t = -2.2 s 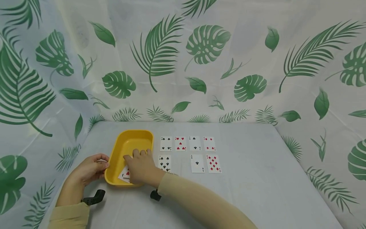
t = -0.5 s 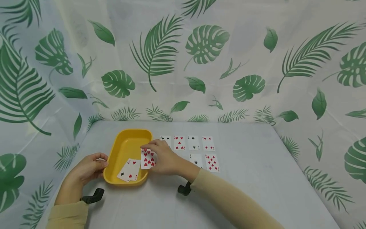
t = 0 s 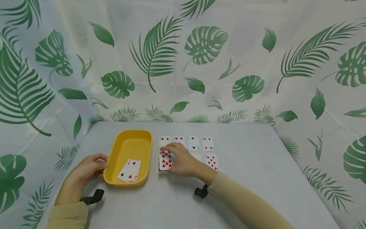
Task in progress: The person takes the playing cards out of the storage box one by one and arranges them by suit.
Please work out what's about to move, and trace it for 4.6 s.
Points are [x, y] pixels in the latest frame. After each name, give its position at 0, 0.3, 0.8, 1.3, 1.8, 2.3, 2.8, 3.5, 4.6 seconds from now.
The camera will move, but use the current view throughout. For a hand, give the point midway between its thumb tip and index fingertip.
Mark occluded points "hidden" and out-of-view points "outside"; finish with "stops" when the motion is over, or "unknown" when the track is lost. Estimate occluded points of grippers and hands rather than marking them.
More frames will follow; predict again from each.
ten of hearts card: [166, 160] [174, 162] [179, 163] stops
right hand: [170, 159] [178, 160] [183, 163] [184, 163] [180, 159] [168, 159] [148, 159] [131, 164] [134, 171]

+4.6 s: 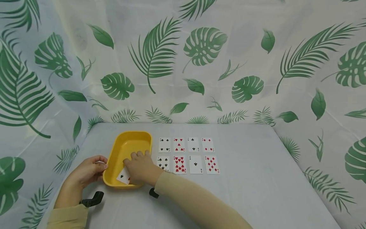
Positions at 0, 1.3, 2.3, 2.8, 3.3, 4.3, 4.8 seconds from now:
two of hearts card: [130, 173] [130, 174] [129, 173] [128, 168] [132, 165] [164, 173] [178, 182]
right hand: [133, 172] [133, 172] [132, 169] [132, 167] [138, 164] [171, 172] [184, 181]

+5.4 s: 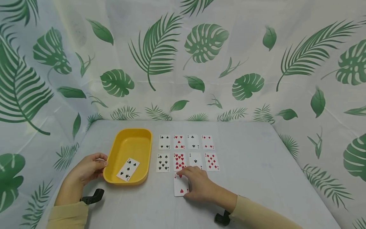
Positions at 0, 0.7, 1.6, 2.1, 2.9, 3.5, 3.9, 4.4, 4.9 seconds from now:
right hand: [187, 184] [184, 179] [158, 163] [141, 157] [125, 164] [127, 167] stops

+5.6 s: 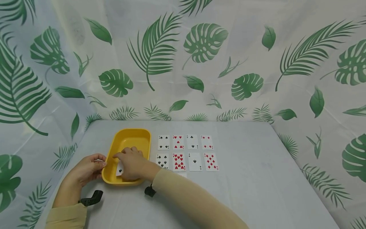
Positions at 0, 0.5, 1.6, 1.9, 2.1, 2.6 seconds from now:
five of spades card: [123, 167] [125, 163] [155, 172] [162, 177] [162, 183] [162, 185]
right hand: [123, 167] [127, 163] [156, 172] [163, 177] [163, 182] [162, 184]

